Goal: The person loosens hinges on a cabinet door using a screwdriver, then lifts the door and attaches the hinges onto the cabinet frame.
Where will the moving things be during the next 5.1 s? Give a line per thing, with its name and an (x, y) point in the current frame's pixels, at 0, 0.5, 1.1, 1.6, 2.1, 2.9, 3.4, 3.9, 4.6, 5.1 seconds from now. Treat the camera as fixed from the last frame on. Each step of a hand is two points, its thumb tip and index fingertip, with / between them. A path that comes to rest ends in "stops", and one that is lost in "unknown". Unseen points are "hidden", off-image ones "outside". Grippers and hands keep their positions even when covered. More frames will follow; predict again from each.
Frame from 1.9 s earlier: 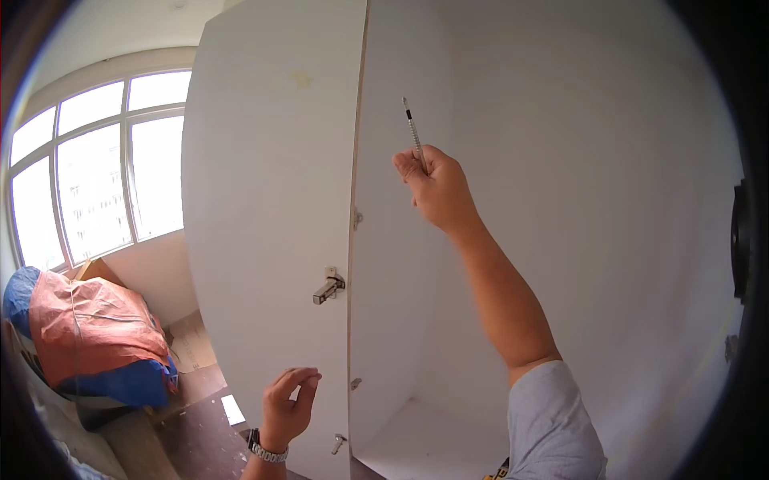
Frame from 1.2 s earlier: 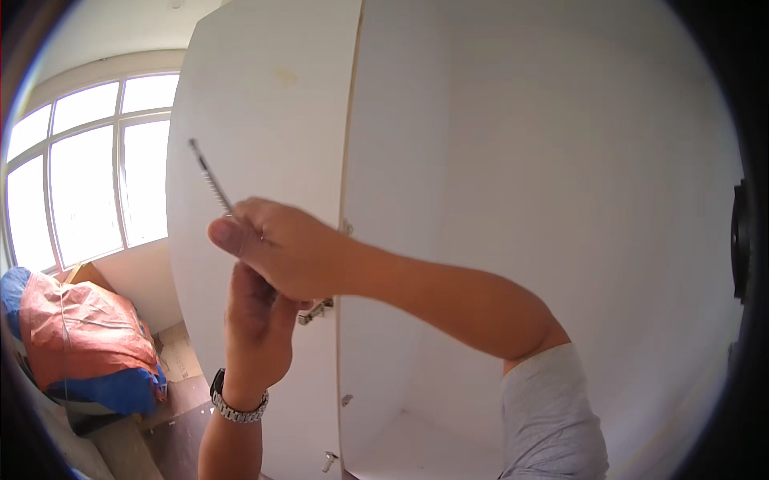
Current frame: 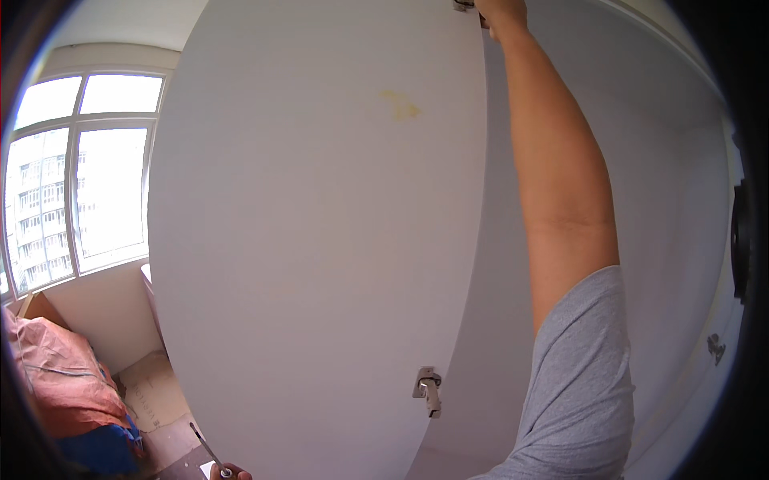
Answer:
screwdriver with black and yellow handle: (217, 463) (219, 457) (227, 476) outside outside outside outside (401, 463) (466, 437) (494, 408)
metal cabinet hinge: (466, 5) (472, 4) (480, 20) hidden hidden hidden hidden hidden hidden hidden
metal cabinet hinge: (429, 390) (429, 390) (429, 390) (429, 390) (430, 378) (441, 378) (438, 372) (435, 370) (426, 371) (427, 371)
right hand: outside/(498, 0) outside/(485, 6) (499, 49)/(473, 50) (450, 271)/(464, 222) (421, 387)/(440, 350) (488, 364)/(451, 346) (472, 359)/(451, 358) (453, 366)/(437, 362) (440, 375)/(420, 372) (440, 374)/(422, 366)

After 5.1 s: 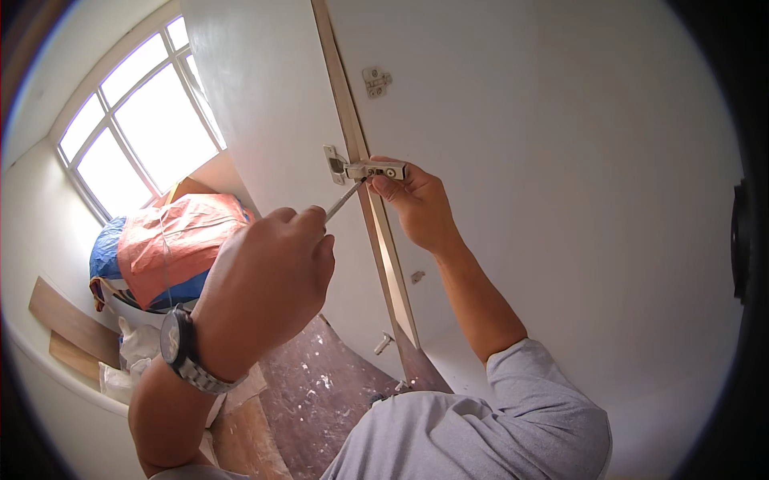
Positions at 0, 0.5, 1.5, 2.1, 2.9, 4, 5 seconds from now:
screwdriver with black and yellow handle: (328, 216) (315, 223) (323, 218) (316, 226) (318, 229) (317, 224) (321, 221)
left hand: (320, 243)/(309, 240) (309, 237)/(305, 220) (305, 262)/(306, 219) (303, 263)/(301, 230) (289, 264)/(307, 231) (299, 261)/(316, 231) (304, 261)/(310, 223)
right hand: (378, 176)/(371, 165) (375, 175)/(368, 161) (349, 180)/(366, 160) (355, 182)/(367, 157) (356, 184)/(367, 158) (371, 178)/(364, 164) (372, 176)/(366, 163)

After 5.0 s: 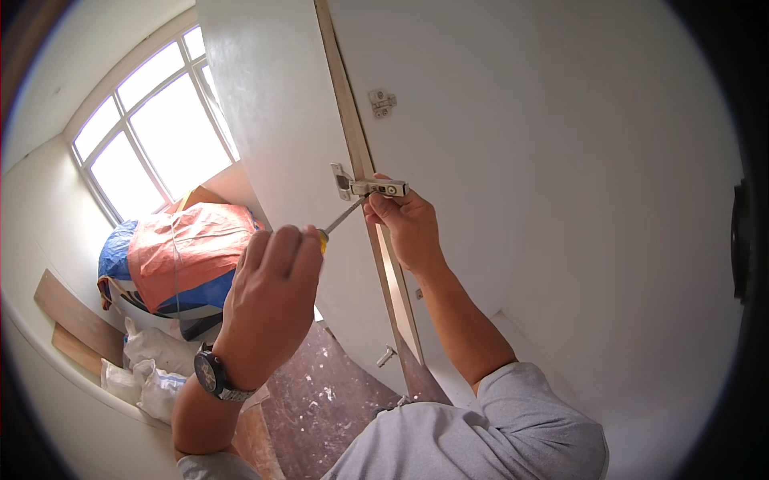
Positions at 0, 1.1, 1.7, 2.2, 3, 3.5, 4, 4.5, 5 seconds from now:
screwdriver with black and yellow handle: (324, 233) (291, 238) (290, 229) outside hidden hidden hidden hidden hidden
white cabinet door: (292, 166) (292, 166) (292, 166) (271, 125) (306, 103) (316, 93) (324, 89) stops
left hand: (307, 269)/(315, 234) (279, 266)/(274, 241) (292, 240)/(281, 201) (337, 175)/(331, 143) (393, 202)/(388, 199) (403, 209)/(396, 198) (402, 216)/(395, 201) stops
right hand: (376, 193)/(371, 180) (383, 193)/(391, 177) (299, 246)/(288, 193) outside unknown

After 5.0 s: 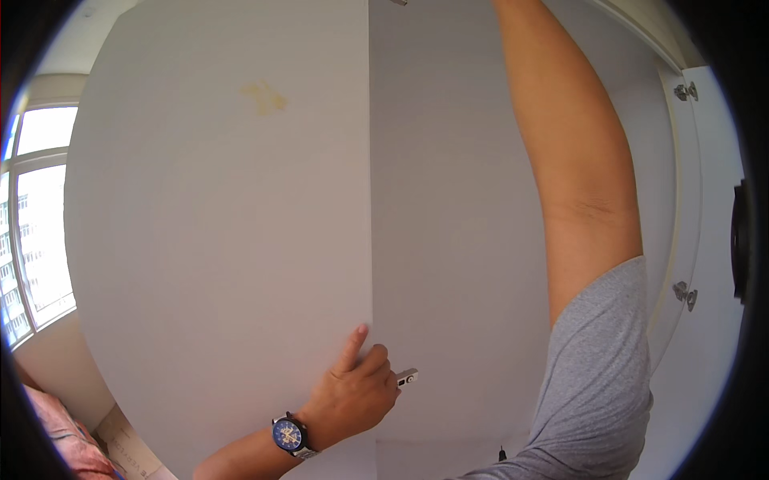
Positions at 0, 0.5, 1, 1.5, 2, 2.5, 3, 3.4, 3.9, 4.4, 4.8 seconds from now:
white cabinet door: (223, 264) (223, 265) (228, 263) (228, 260) (236, 254) (230, 256) (225, 259) (229, 257) (222, 259) (234, 262) (231, 258)
left hand: (394, 392)/(377, 386) (388, 385)/(372, 388) (392, 387)/(374, 388) (385, 388)/(359, 384) (394, 387)/(367, 388) (387, 384)/(364, 388) (387, 384)/(362, 387) (387, 384)/(362, 387) (385, 384)/(360, 387) (376, 387)/(360, 392) (378, 385)/(360, 392)

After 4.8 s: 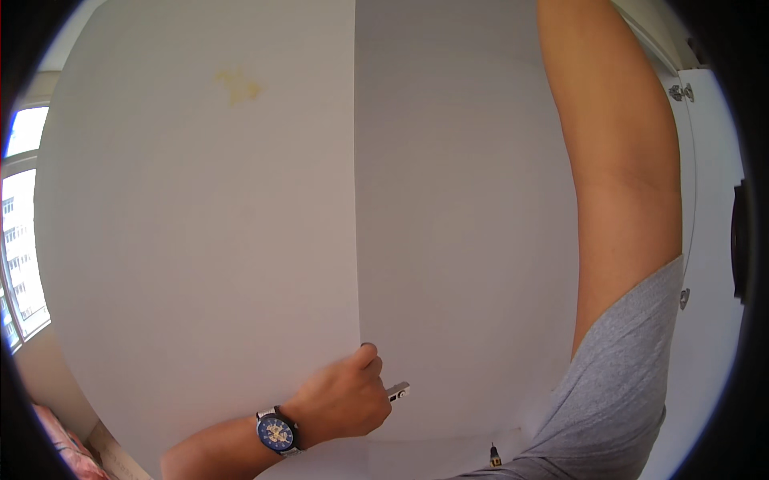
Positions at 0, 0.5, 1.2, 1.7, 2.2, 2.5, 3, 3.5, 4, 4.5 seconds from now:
white cabinet door: (199, 264) (193, 265) (189, 260) (193, 264) (178, 275) (191, 290) outside stops
left hand: (365, 400)/(347, 410) (365, 395)/(345, 405) (376, 397)/(345, 403) (379, 398)/(347, 401) (371, 398)/(341, 398) (401, 407)/(382, 397) outside outside outside outside

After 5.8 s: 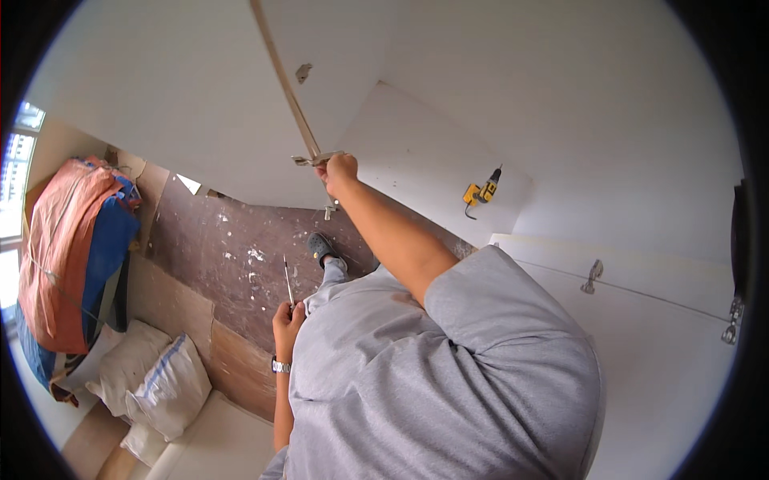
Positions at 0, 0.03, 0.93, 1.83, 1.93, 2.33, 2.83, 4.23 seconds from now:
screwdriver with black and yellow handle: (291, 298) (292, 298) (316, 311) (314, 334) (316, 343) (304, 295) (287, 241) (276, 221)
left hand: (301, 303)/(303, 305) (302, 304)/(304, 307) (326, 316)/(326, 320) (318, 348)/(318, 348) (320, 355)/(321, 354) (313, 297)/(314, 303) (293, 241)/(295, 243) (282, 220)/(283, 222)
right hand: (328, 157)/(324, 153) (329, 158)/(325, 154) (414, 188)/(416, 180) (390, 315)/(389, 315) (395, 324)/(395, 324) (369, 265)/(373, 262) (330, 212)/(346, 200) (345, 203)/(345, 200)

